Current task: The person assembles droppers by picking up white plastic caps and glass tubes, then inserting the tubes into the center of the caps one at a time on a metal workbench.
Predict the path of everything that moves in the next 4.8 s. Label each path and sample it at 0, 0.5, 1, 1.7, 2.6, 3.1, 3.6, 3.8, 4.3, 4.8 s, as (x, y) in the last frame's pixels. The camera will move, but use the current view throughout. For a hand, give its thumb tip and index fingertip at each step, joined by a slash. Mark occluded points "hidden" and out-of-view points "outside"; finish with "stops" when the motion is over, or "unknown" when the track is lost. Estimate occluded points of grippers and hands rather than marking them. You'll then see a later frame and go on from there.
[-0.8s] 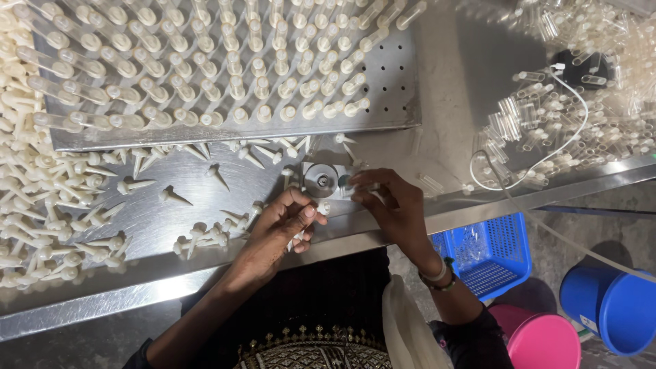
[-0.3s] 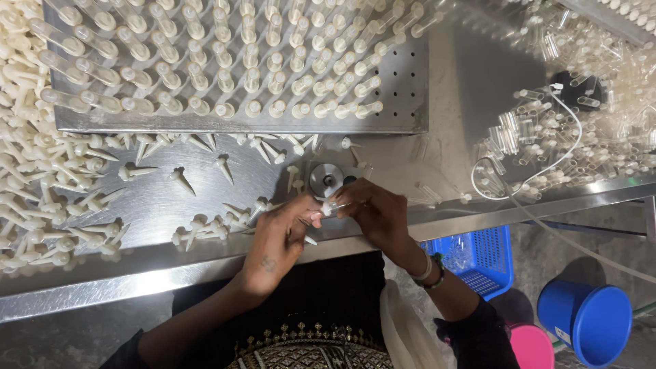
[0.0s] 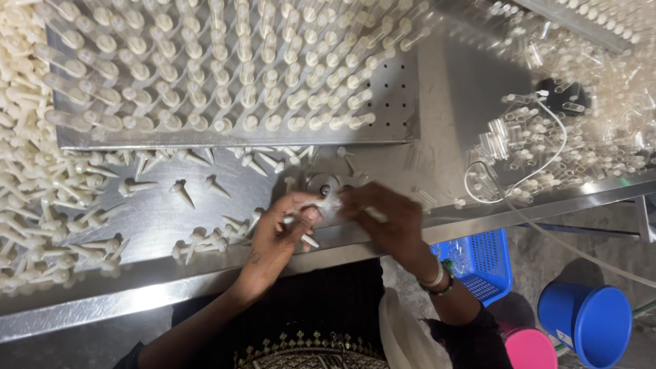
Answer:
white plastic cap: (327, 206) (387, 86) (382, 80) stops
clear glass tube: (339, 203) (398, 80) (393, 75) stops
white plastic cap: (308, 240) (261, 181) (278, 196) (326, 213) (404, 118) (388, 103) (383, 101) stops
clear glass tube: hidden hidden hidden (344, 194) (417, 121) (405, 109) (393, 97) stops
handful of white plastic caps: hidden hidden hidden hidden hidden (285, 206) (264, 202) (271, 204) (308, 226) (309, 219)
left hand: (313, 217)/(319, 205) (275, 184)/(280, 168) (273, 187)/(294, 196) (325, 219)/(320, 208) (281, 201)/(267, 156) (277, 218)/(283, 195) (260, 183)/(269, 178) (274, 192)/(287, 186) (311, 214)/(321, 208) (322, 223)/(323, 208)
right hand: (348, 212)/(347, 198) (396, 80)/(397, 70) (424, 161)/(432, 156) (347, 202)/(344, 186) (416, 124)/(418, 115) (393, 104)/(390, 91) (381, 201)/(371, 190) (384, 201)/(377, 189) (371, 206)/(375, 197) (358, 203)/(358, 190)

